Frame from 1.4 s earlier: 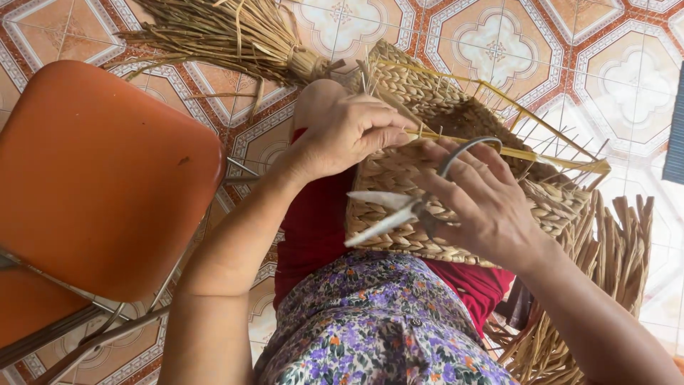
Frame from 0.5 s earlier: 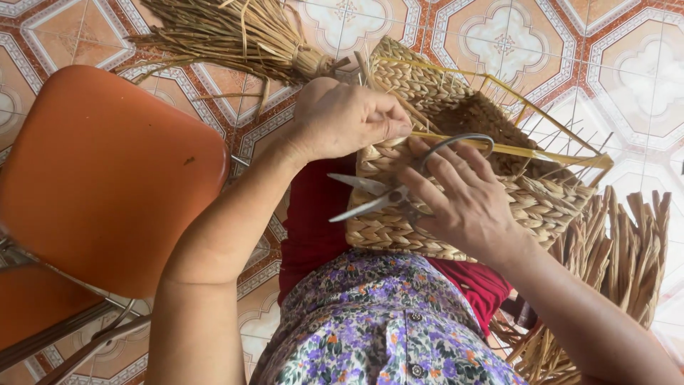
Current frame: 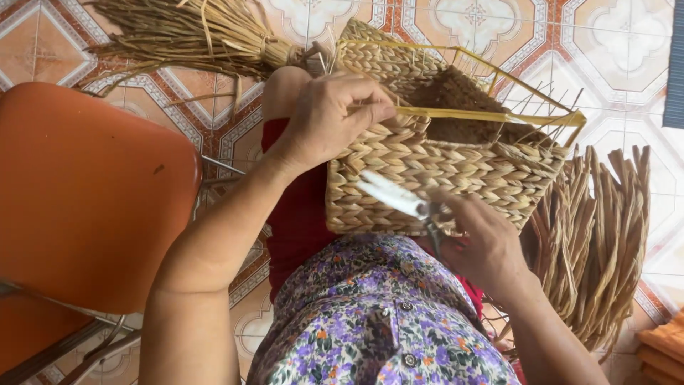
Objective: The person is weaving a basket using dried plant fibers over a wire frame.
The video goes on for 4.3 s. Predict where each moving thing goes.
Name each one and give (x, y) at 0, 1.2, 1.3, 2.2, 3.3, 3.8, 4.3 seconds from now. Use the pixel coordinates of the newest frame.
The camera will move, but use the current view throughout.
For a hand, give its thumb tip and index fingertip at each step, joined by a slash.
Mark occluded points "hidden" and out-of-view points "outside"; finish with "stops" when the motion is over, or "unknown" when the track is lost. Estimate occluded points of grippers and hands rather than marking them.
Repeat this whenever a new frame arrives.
woven rectangular basket: (444, 144) (424, 148) (424, 148) (421, 151) (394, 128) (380, 133) (384, 128)
large metal scissors: (423, 210) (397, 183) (415, 150) (645, 69) (543, 84) (530, 69) (535, 66)
left hand: (393, 118)/(388, 115) (311, 151)/(304, 142) (284, 141)/(271, 120) (277, 77)/(276, 76) (269, 90)/(251, 68) (390, 135)/(372, 102) (394, 16)/(398, 8)
right hand: (430, 242)/(431, 199) (410, 201)/(398, 171) (405, 178)/(409, 145) (610, 65)/(622, 47) (528, 81)/(528, 74) (510, 77)/(508, 67) (515, 70)/(516, 61)

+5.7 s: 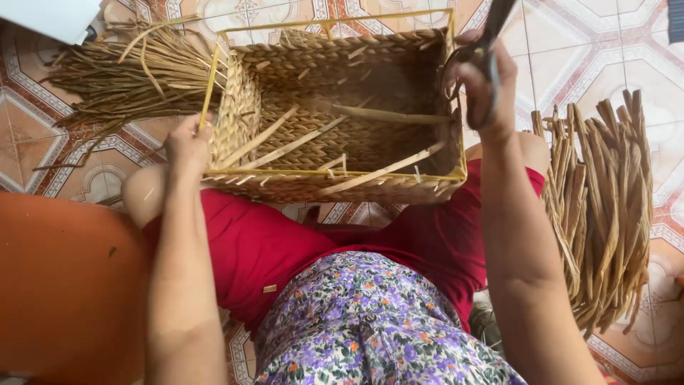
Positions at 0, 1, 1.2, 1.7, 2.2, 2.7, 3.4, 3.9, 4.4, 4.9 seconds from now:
large metal scissors: (483, 51) (462, 135) (453, 137) (455, 135) (458, 136) (459, 151) (348, 187) (292, 175) (281, 171) (274, 165)
handful of dried fiber offcuts: (390, 115) (396, 142) (398, 141) (395, 137) (393, 132) (408, 140) (324, 66) (261, 143) (257, 143) (255, 141)
left hand: (210, 126)/(210, 114) (408, 145)/(397, 144) (410, 141)/(400, 141) (408, 135)/(400, 137) (410, 145)/(393, 139) (411, 152)/(404, 154) (292, 79)/(288, 78) (258, 147)/(257, 136) (258, 160)/(259, 144) (262, 161)/(259, 146)
right hand: (462, 63)/(465, 45) (478, 141)/(475, 128) (468, 147)/(466, 133) (471, 147)/(471, 131) (473, 159)/(483, 137) (475, 179)/(472, 146) (327, 199)/(328, 179) (267, 184)/(287, 184) (264, 182)/(284, 185) (255, 173)/(281, 185)

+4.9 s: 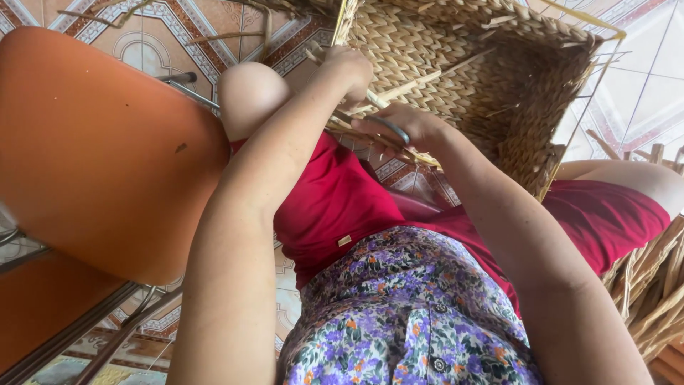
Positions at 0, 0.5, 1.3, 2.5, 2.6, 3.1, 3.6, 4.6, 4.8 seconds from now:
large metal scissors: (372, 122) (364, 123) (390, 137) (383, 138) (381, 137) (496, 121) (624, 180) (637, 279) outside
handful of dried fiber offcuts: (361, 88) (388, 83) (369, 93) (363, 87) (363, 84) (432, 6) (592, 119) (575, 148) (610, 176)
left hand: (347, 109)/(348, 92) (372, 109)/(368, 92) (362, 100)/(359, 97) (353, 96)/(353, 92) (362, 98)/(359, 94) outside/(456, 2) (618, 114)/(626, 113) (615, 147)/(624, 68) (630, 181)/(681, 79)
right hand: (352, 124)/(368, 145) (350, 134)/(370, 148) (374, 146)/(380, 139) (369, 154)/(367, 132) (368, 154)/(367, 133) (472, 149)/(478, 124) (571, 186)/(639, 165) (625, 248)/(669, 257) outside

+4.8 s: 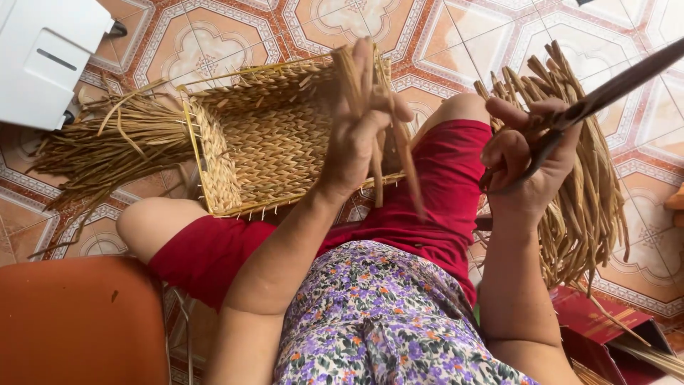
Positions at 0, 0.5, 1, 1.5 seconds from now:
woven rectangular basket: (291, 134) (291, 134) (304, 119) (298, 110)
large metal scissors: (566, 120) (515, 153) outside (624, 131)
handful of dried fiber offcuts: (376, 118) (485, 103) outside hidden
left hand: (382, 113)/(356, 45) (508, 150)/(486, 52) (306, 202)/(300, 174) (275, 156)/(276, 146)
right hand: (510, 123)/(538, 112) (493, 148)/(519, 132) outside (589, 137)/(612, 133)

